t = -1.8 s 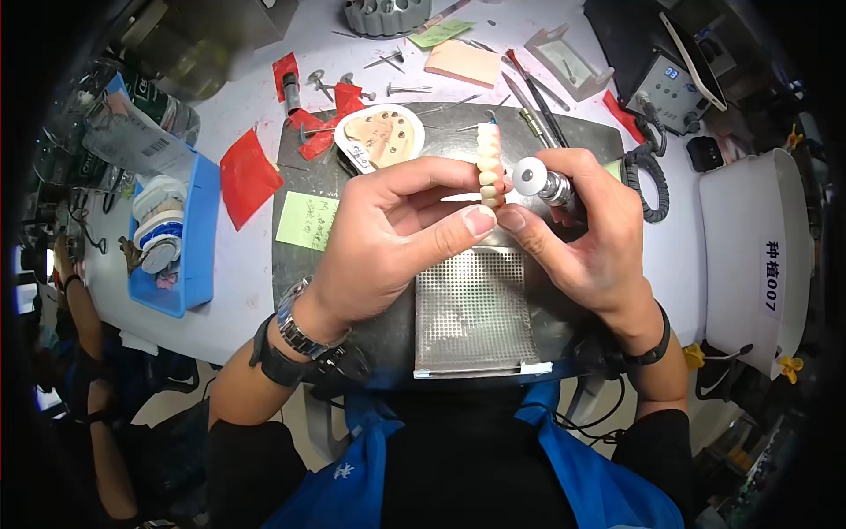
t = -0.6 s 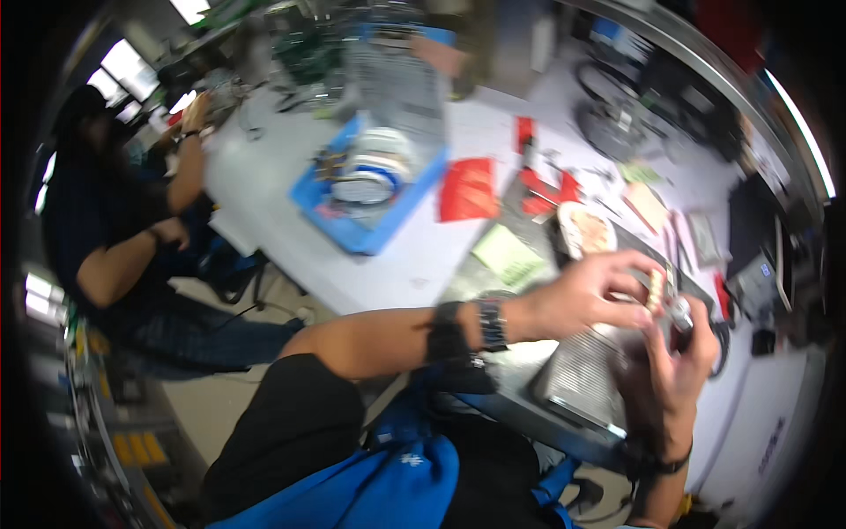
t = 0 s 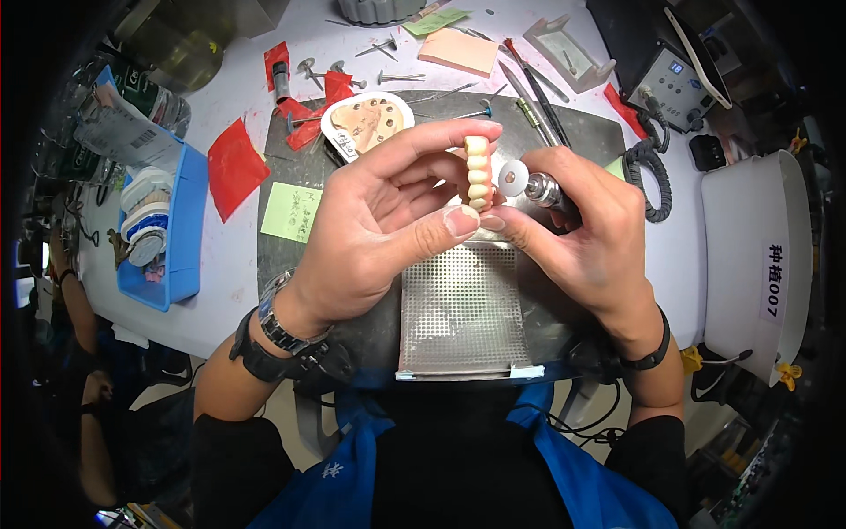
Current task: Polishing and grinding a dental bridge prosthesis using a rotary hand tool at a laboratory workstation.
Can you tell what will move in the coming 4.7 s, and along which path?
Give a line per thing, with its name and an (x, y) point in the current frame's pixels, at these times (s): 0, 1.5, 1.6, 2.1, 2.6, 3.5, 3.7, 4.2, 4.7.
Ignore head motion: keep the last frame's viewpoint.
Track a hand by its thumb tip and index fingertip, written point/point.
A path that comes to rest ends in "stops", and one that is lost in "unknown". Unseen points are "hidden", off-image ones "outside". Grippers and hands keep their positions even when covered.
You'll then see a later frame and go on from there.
dental bridge prosthesis: (480, 173) hidden hidden (509, 97) (520, 139) (485, 148) (500, 168) (500, 173) (501, 178)
rotary handpiece with polishing disc: (545, 190) (580, 185) (578, 170) (585, 163) (595, 159) (565, 162) (572, 185) (553, 191) (550, 201)
right hand: (490, 217)/(532, 183) (551, 182)/(569, 175) (552, 165)/(569, 158) (571, 173)/(572, 152) (453, 108)/(464, 79) (498, 199)/(548, 143) (510, 215)/(559, 168) (518, 216)/(546, 179) (518, 218)/(543, 183)

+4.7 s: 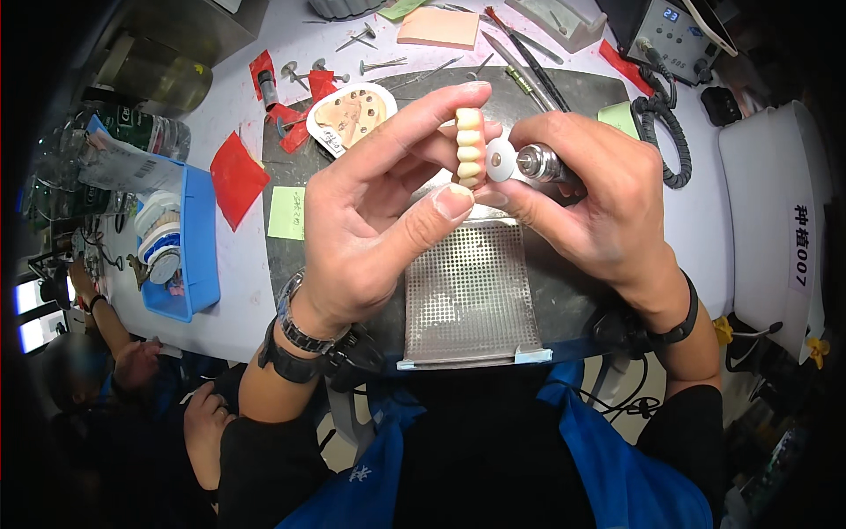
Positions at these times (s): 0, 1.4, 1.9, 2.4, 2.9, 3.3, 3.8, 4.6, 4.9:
dental bridge prosthesis: (471, 147) (470, 151) (466, 146) (467, 149) (467, 150) (457, 148) (481, 180) stops
left hand: (467, 206)/(462, 87) (465, 207)/(456, 92) (465, 197)/(459, 83) (464, 202)/(455, 91) (464, 202)/(458, 93) (453, 184)/(461, 98) (463, 168)/(478, 127) (474, 176)/(486, 138) (474, 176)/(485, 139)
right hand: (509, 186)/(529, 146) (515, 189)/(530, 157) (515, 193)/(530, 140) (514, 194)/(528, 148) (517, 197)/(533, 153) (519, 193)/(533, 154) (537, 166)/(546, 142) (540, 173)/(548, 153) (541, 176)/(549, 156)

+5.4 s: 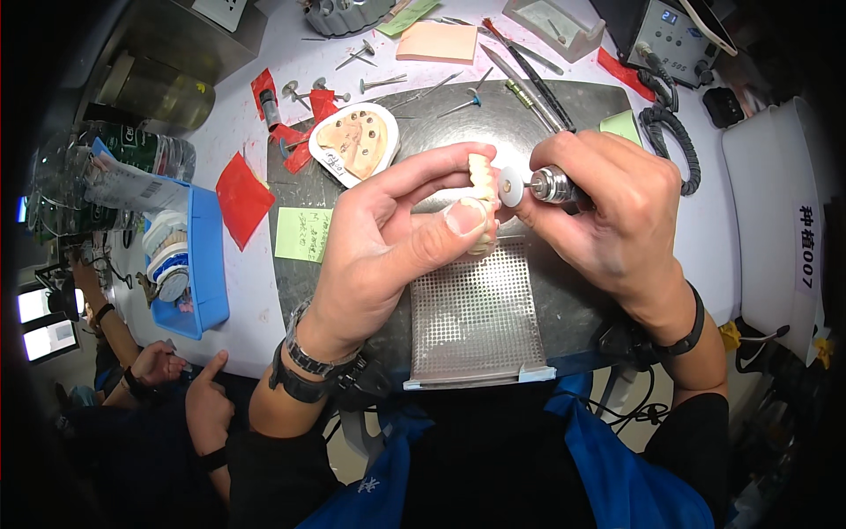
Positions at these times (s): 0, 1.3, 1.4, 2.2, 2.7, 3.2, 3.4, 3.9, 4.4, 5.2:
dental bridge prosthesis: (485, 198) (464, 172) (457, 166) (470, 178) (473, 180) (456, 162) (462, 162) (462, 164) (467, 167) (469, 167)
left hand: (473, 206)/(481, 154) (458, 209)/(465, 128) (457, 208)/(457, 122) (472, 219)/(450, 115) (473, 230)/(459, 124) (458, 204)/(445, 105) (467, 211)/(445, 106) (462, 202)/(447, 115) (466, 209)/(450, 119) (464, 213)/(448, 121)
right hand: (538, 189)/(554, 172) (528, 186)/(543, 149) (518, 198)/(535, 152) (525, 208)/(530, 166) (524, 206)/(529, 167) (510, 206)/(538, 169) (509, 204)/(541, 161) (516, 213)/(529, 152) (519, 214)/(529, 160) (523, 214)/(530, 165)

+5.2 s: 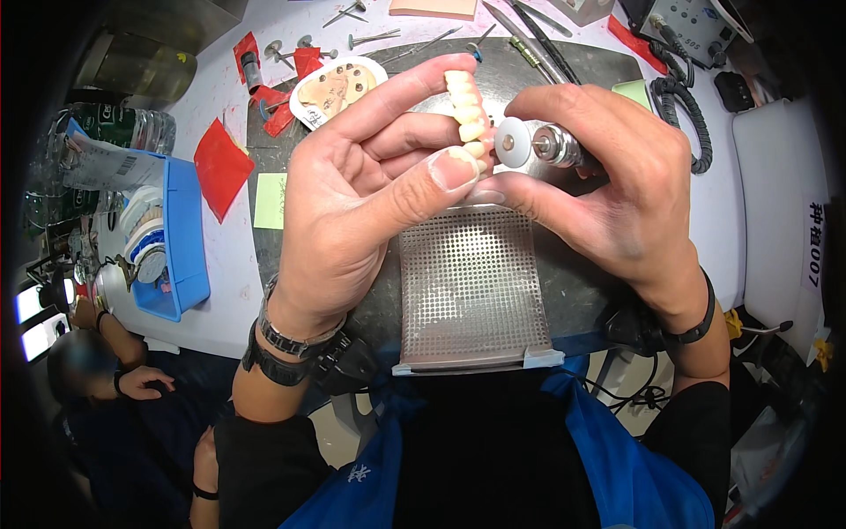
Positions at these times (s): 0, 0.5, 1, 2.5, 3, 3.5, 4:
left hand: (466, 167)/(447, 71) (471, 160)/(448, 67) (471, 161)/(446, 67) (472, 177)/(451, 64) (451, 138)/(449, 72) unknown
right hand: (530, 178)/(539, 123) (536, 176)/(541, 128) (534, 179)/(540, 128) (535, 181)/(548, 138) (524, 186)/(535, 109) (526, 182)/(530, 109) (520, 182)/(524, 95)

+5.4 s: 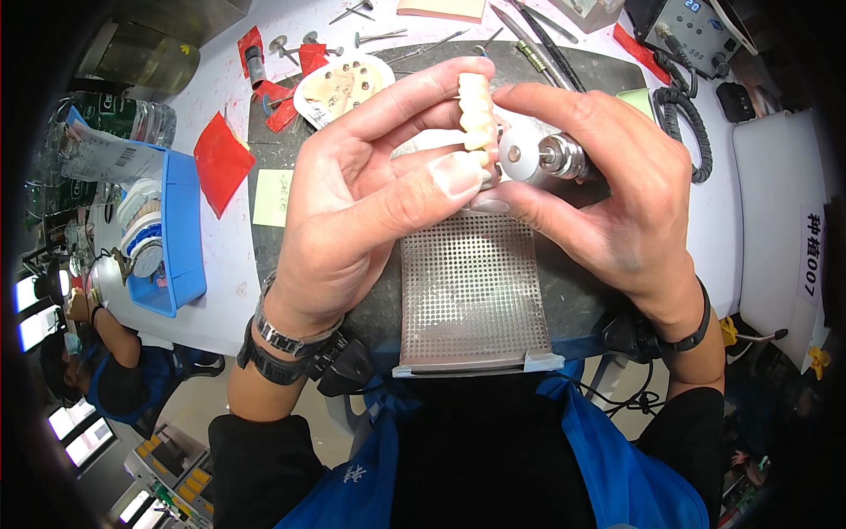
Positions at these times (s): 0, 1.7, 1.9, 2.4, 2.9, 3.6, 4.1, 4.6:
dental bridge prosthesis: (477, 122) (467, 124) (478, 125) (489, 122) (488, 126) (483, 126) (532, 112) (545, 115)
rotary handpiece with polishing disc: (562, 157) (587, 172) (589, 170) (580, 155) (578, 161) (580, 170) (646, 180) (573, 192)
left hand: (472, 170)/(460, 70) (478, 188)/(434, 39) (471, 184)/(431, 43) (474, 181)/(426, 54) (486, 201)/(453, 64) (494, 184)/(449, 54) (499, 178)/(487, 77) (169, 297)/(138, 288)
right hand: (534, 187)/(532, 106) (538, 179)/(558, 138) (534, 177)/(558, 136) (512, 171)/(546, 118) (512, 181)/(546, 123) (515, 189)/(546, 132) (538, 166)/(570, 122) (580, 188)/(575, 168)

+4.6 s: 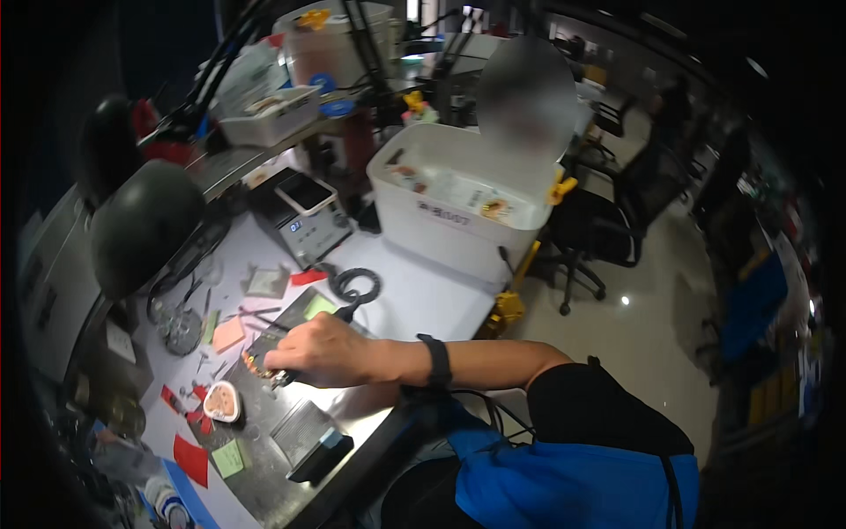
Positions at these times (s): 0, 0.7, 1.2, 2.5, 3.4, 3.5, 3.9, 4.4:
dental bridge prosthesis: (256, 365) (309, 353) (342, 344) (243, 384) stops
rotary handpiece with polishing disc: (286, 376) (371, 342) (371, 353) (267, 349) (279, 364) stops
left hand: (200, 528)/(177, 524) (195, 492)/(174, 497) (233, 526)/(204, 518) (229, 389)/(247, 374) (244, 401)/(252, 383) stops
right hand: (289, 372)/(276, 370) (354, 358)/(350, 345) (368, 357)/(358, 347) (263, 370)/(247, 349) (281, 389)/(267, 363) stops

